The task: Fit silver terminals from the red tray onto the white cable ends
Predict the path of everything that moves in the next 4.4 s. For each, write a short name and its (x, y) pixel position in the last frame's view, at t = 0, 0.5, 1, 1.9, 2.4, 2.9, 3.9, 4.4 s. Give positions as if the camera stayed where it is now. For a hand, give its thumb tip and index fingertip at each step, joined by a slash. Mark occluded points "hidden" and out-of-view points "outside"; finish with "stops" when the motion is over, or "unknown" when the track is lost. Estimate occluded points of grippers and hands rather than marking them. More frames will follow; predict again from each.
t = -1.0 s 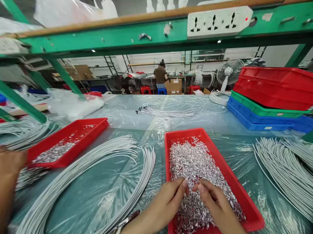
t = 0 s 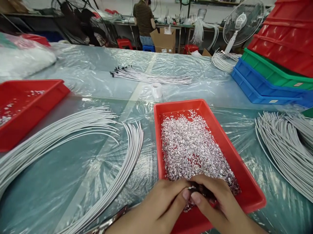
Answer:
small dark snips: (202, 190) (200, 194) (199, 193) (199, 194) (199, 195) stops
white cable: (189, 189) (189, 193) stops
left hand: (186, 193)/(189, 205) (189, 194)/(195, 208) (188, 197)/(191, 207) (187, 194)/(191, 209) (187, 197)/(187, 213) (189, 197)/(193, 211) (189, 195)/(190, 212) (186, 196)/(186, 215)
right hand: (192, 194)/(185, 190) (191, 199)/(185, 197) (194, 198)/(186, 192) (195, 200)/(188, 193) (194, 201)/(189, 192) (194, 202)/(189, 194) (196, 199)/(189, 193) (192, 200)/(189, 195)

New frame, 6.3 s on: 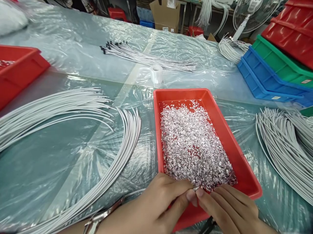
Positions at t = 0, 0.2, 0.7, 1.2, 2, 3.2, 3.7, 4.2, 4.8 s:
small dark snips: hidden (207, 225) (221, 186) (219, 184) (218, 186) (222, 153) (216, 156) (211, 158) (210, 157)
left hand: (192, 193)/(185, 211) (190, 192)/(187, 209) (190, 191)/(187, 203) (191, 190)/(188, 212) (192, 190)/(189, 211) unknown

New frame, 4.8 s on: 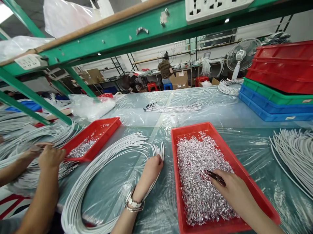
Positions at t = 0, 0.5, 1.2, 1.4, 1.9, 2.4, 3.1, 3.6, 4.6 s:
small dark snips: (216, 177) (217, 176) (218, 188) (218, 189) (213, 191) (206, 195) (203, 192) stops
white cable: (160, 156) (190, 165) (190, 184) (193, 187) (199, 194) (198, 195) stops
left hand: (166, 161)/(163, 159) (191, 169)/(196, 179) (189, 180)/(203, 188) (192, 185)/(199, 196) (196, 193)/(202, 199) (196, 195)/(201, 198) (196, 199)/(201, 199) (196, 199)/(201, 199) (196, 198)/(201, 203)
right hand: (211, 176)/(211, 179) (208, 173)/(209, 173) (211, 191)/(209, 180) (210, 190)/(208, 182) (206, 194)/(203, 185) (200, 198)/(198, 190) (201, 196)/(197, 189) (199, 195)/(196, 190) (198, 194)/(195, 190)

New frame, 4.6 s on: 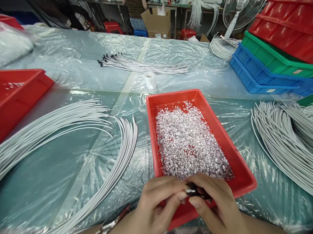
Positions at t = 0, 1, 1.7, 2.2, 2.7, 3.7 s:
small dark snips: (198, 192) (212, 199) (216, 194) (217, 193) (214, 184) (219, 190)
white cable: (188, 191) (192, 187) (195, 196) (199, 203) (197, 202) (186, 187)
left hand: (184, 192)/(192, 199) (186, 191)/(189, 203) (190, 199)/(199, 199) (189, 202)/(198, 202) (183, 206)/(196, 197) (184, 190)/(193, 190)
right hand: (193, 198)/(185, 186) (196, 197)/(189, 184) (205, 200)/(206, 203) (201, 202)/(207, 207) (197, 201)/(205, 201) (194, 188)/(195, 191)

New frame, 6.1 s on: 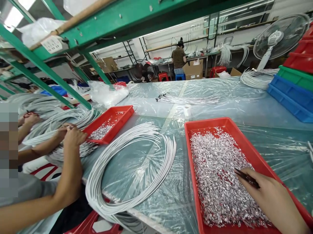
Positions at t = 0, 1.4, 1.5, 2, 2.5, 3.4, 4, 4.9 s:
small dark snips: (247, 178) (239, 179) (235, 180) (223, 193) (222, 194) (216, 193) (214, 192) (213, 193)
white cable: hidden (190, 158) (195, 167) (206, 183) (207, 185) (207, 187) (208, 191) (209, 195)
right hand: (238, 175)/(237, 173) (233, 177)/(230, 179) (229, 176)/(227, 179) (216, 196)/(211, 188) (215, 192)/(211, 191) (211, 195)/(207, 188) (211, 198)/(206, 183) (212, 202)/(204, 177)

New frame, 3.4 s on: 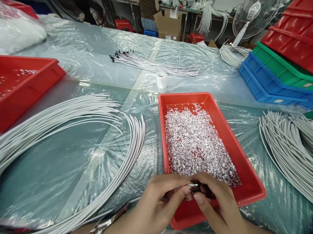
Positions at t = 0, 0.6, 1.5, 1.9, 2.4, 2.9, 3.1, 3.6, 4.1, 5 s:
small dark snips: (202, 189) (201, 190) (202, 195) (202, 196) (203, 201) (202, 201) (202, 199) (219, 200) (214, 229) (223, 209)
white cable: (192, 185) (193, 191) (195, 195) (194, 198) (195, 205) (195, 204) (196, 201) (194, 193) stops
left hand: (188, 188)/(199, 194) (185, 197)/(193, 190) (187, 204)/(193, 193) (183, 212)/(192, 194) (182, 217)/(191, 203) (181, 220)/(192, 201) (181, 217)/(191, 201) (182, 198)/(192, 188) (184, 202)/(196, 192) (188, 197)/(197, 193)
right hand: (196, 193)/(190, 185) (199, 201)/(190, 178) (199, 208)/(189, 176) (199, 209)/(189, 175) (201, 218)/(191, 179) (198, 212)/(189, 177) (197, 212)/(191, 178) (197, 200)/(202, 176) (210, 206)/(198, 198) (204, 197)/(203, 193)

